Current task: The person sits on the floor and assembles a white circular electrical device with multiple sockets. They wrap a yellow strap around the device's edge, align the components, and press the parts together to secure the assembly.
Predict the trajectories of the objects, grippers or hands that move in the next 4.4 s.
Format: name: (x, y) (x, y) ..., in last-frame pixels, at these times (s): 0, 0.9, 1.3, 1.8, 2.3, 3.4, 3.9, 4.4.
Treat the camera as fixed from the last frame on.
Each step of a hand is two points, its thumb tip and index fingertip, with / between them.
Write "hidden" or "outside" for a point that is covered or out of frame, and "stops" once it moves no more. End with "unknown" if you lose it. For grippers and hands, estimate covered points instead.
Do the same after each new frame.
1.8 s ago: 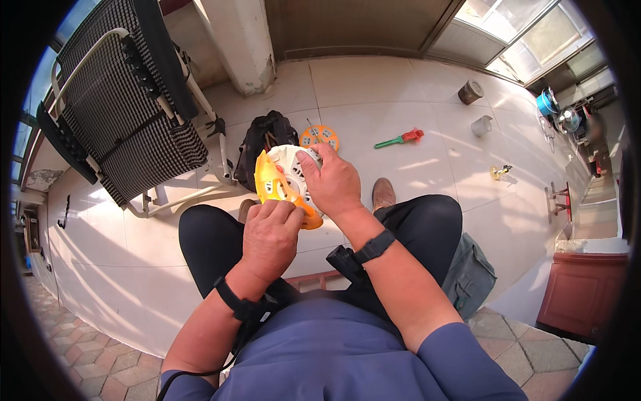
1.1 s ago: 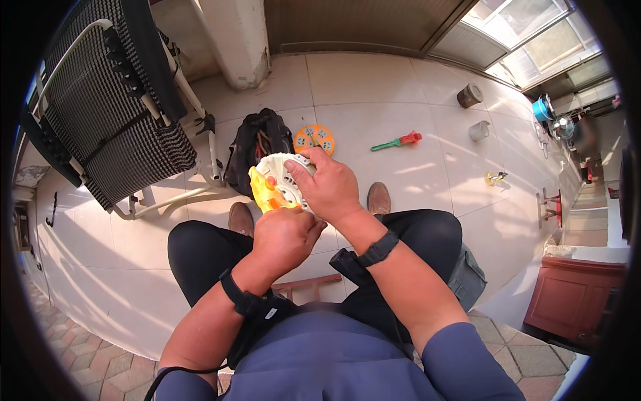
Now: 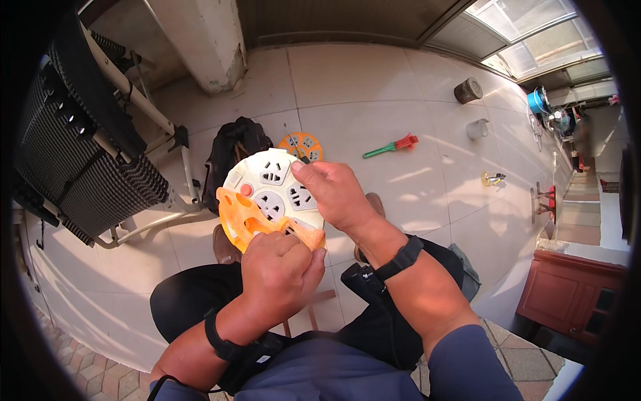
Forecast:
white round power socket: (270, 195) (278, 178) (287, 172) (289, 180) (285, 173) (297, 191) (304, 195) (285, 206)
yellow rubber socket cover: (246, 221) (250, 189) (257, 179) (252, 189) (251, 180) (305, 240) (303, 244) (243, 207)
left hand: (316, 253)/(301, 266) (298, 205)/(289, 222) (295, 201)/(292, 215) (296, 225)/(282, 242) (277, 199)/(261, 203) (283, 206)/(268, 219) (277, 228)/(259, 242) (272, 232)/(261, 247)
right hand: (295, 162)/(297, 188) (291, 175)/(307, 173) (296, 168)/(308, 159) (305, 161)/(300, 158) (293, 179)/(302, 160) (309, 186)/(310, 166) (327, 169)/(318, 158) (304, 220)/(297, 165)

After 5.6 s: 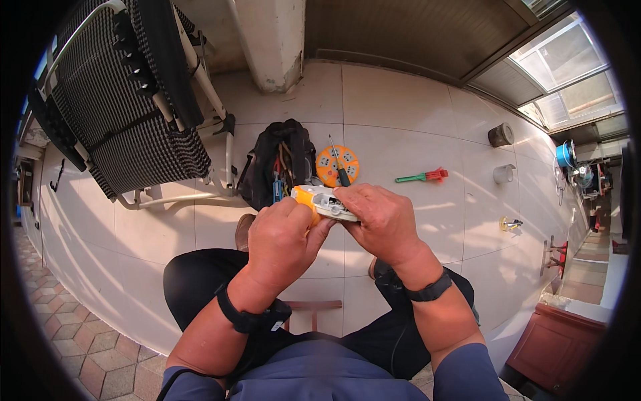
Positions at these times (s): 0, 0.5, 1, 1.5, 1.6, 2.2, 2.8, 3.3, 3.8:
white round power socket: (329, 204) (328, 206) (329, 209) (333, 216) (335, 221) (341, 238) (333, 194) (339, 220) (334, 215)
yellow rubber socket cover: (306, 204) (303, 202) (303, 205) (304, 213) (304, 218) (305, 244) (308, 220) (309, 215) (293, 215)
left hand: (330, 224)/(307, 224) (321, 220)/(312, 222) (318, 219)/(303, 230) (316, 226)/(296, 242) (315, 234)/(294, 250) (307, 260)/(277, 275) (326, 252)/(309, 225) (328, 243)/(322, 231) (300, 229)/(306, 210)
right hand: (342, 214)/(339, 194) (341, 216)/(336, 194) (336, 229)/(335, 201) (336, 240)/(335, 203) (338, 243)/(335, 206) (344, 260)/(336, 220) (355, 216)/(344, 198) (334, 217)/(348, 188) (342, 198)/(348, 189)

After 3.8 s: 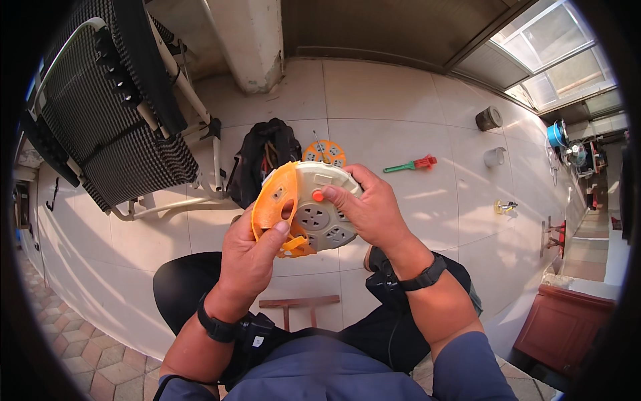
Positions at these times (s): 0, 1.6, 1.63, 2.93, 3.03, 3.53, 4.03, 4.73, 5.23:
white round power socket: (317, 207) (307, 172) (309, 171) (306, 178) (304, 178) (336, 238) (353, 244) (346, 244) (348, 240)
yellow rubber socket cover: (275, 209) (271, 184) (270, 183) (266, 190) (262, 190) (291, 213) (323, 251) (318, 254) (319, 244)
left hand: (283, 222)/(289, 203) (303, 207)/(295, 187) (300, 206)/(294, 186) (275, 185)/(288, 193) (273, 185)/(285, 194) (276, 204)/(299, 215) (320, 264)/(317, 228) (318, 256)/(312, 246) (319, 250)/(306, 244)
right hand: (322, 188)/(330, 180) (329, 182)/(326, 173) (329, 182)/(325, 173) (324, 167)/(317, 163) (322, 168)/(315, 167) (327, 210)/(332, 202) (340, 171)/(354, 187) (326, 175)/(340, 187) (334, 169)/(346, 184)

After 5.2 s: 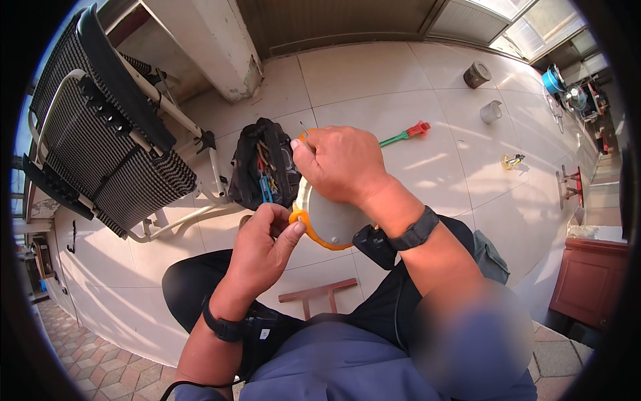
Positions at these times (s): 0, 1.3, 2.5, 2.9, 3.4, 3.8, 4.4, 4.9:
white round power socket: (329, 213) (327, 219) (321, 206) (332, 243) (327, 239) (327, 233) (331, 229) (331, 229)
yellow rubber socket cover: (301, 222) (318, 261) (312, 235) (317, 266) (311, 261) (298, 252) (307, 246) (308, 259)
left hand: (302, 227)/(290, 224) (317, 287)/(296, 297) (322, 234)/(294, 238) (319, 242)/(305, 256) (309, 270)/(290, 287) (292, 265)/(280, 267) (305, 241)/(286, 240) (302, 261)/(282, 264)
right hand: (298, 146)/(317, 159) (304, 158)/(314, 177) (310, 151)/(322, 164) (296, 196)/(313, 203) (301, 176)/(315, 189) (302, 171)/(312, 186) (302, 169)/(317, 183) (299, 173)/(311, 187)

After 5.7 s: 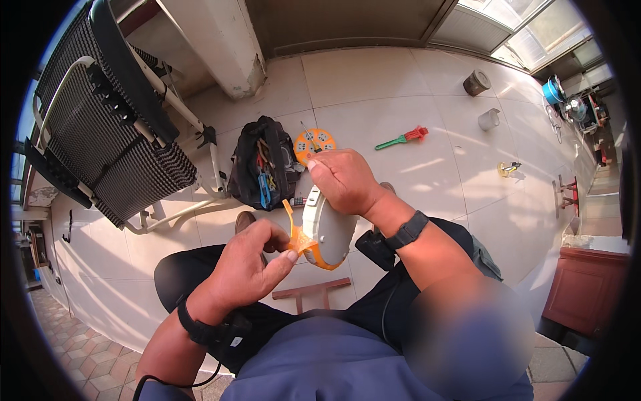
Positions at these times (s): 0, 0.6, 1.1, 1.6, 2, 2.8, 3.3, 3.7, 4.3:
white round power socket: (327, 227) (323, 226) (309, 230) (290, 194) (298, 199) (284, 204) (289, 215) (289, 216) (285, 213)
yellow rubber socket cover: (299, 242) (294, 248) (278, 260) (245, 215) (335, 234) (315, 213) (320, 224) (316, 224) (311, 224)
left hand: (293, 255)/(282, 251) (319, 258)/(310, 234) (269, 213)/(286, 224) (226, 183)/(234, 176) (308, 241)/(271, 168) (301, 229)/(257, 160) (294, 240)/(272, 180) (298, 239)/(268, 182) (308, 230)/(272, 183)
right hand: (311, 170)/(321, 183) (307, 176)/(319, 186) (302, 161)/(305, 184) (308, 154)/(298, 141) (300, 166)/(300, 149) (306, 239)/(285, 167) (314, 250)/(282, 186) (313, 239)/(283, 185) (311, 241)/(285, 192)

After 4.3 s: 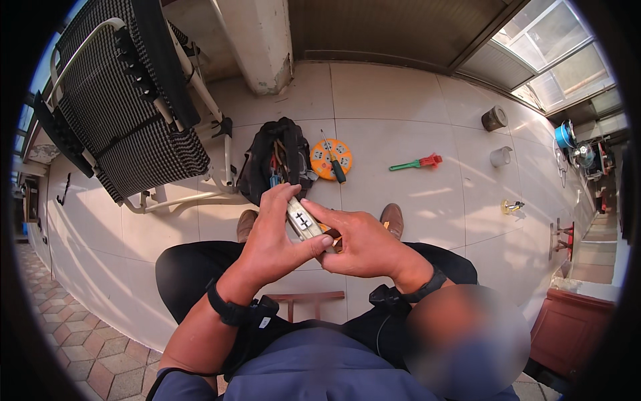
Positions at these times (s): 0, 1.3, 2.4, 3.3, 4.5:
white round power socket: (304, 223) (296, 216) (309, 210) (302, 188) (308, 196)
yellow rubber socket cover: (330, 238) hidden (327, 255) (294, 144) (305, 158)
left hand: (326, 243)/(294, 189) (300, 236)/(265, 184) (302, 244)/(299, 191) (279, 228)/(281, 187) (316, 235)/(297, 182)
right hand: (326, 254)/(308, 201) (323, 235)/(306, 198) (306, 224)/(316, 176) (319, 210)/(331, 164) (323, 211)/(323, 165)

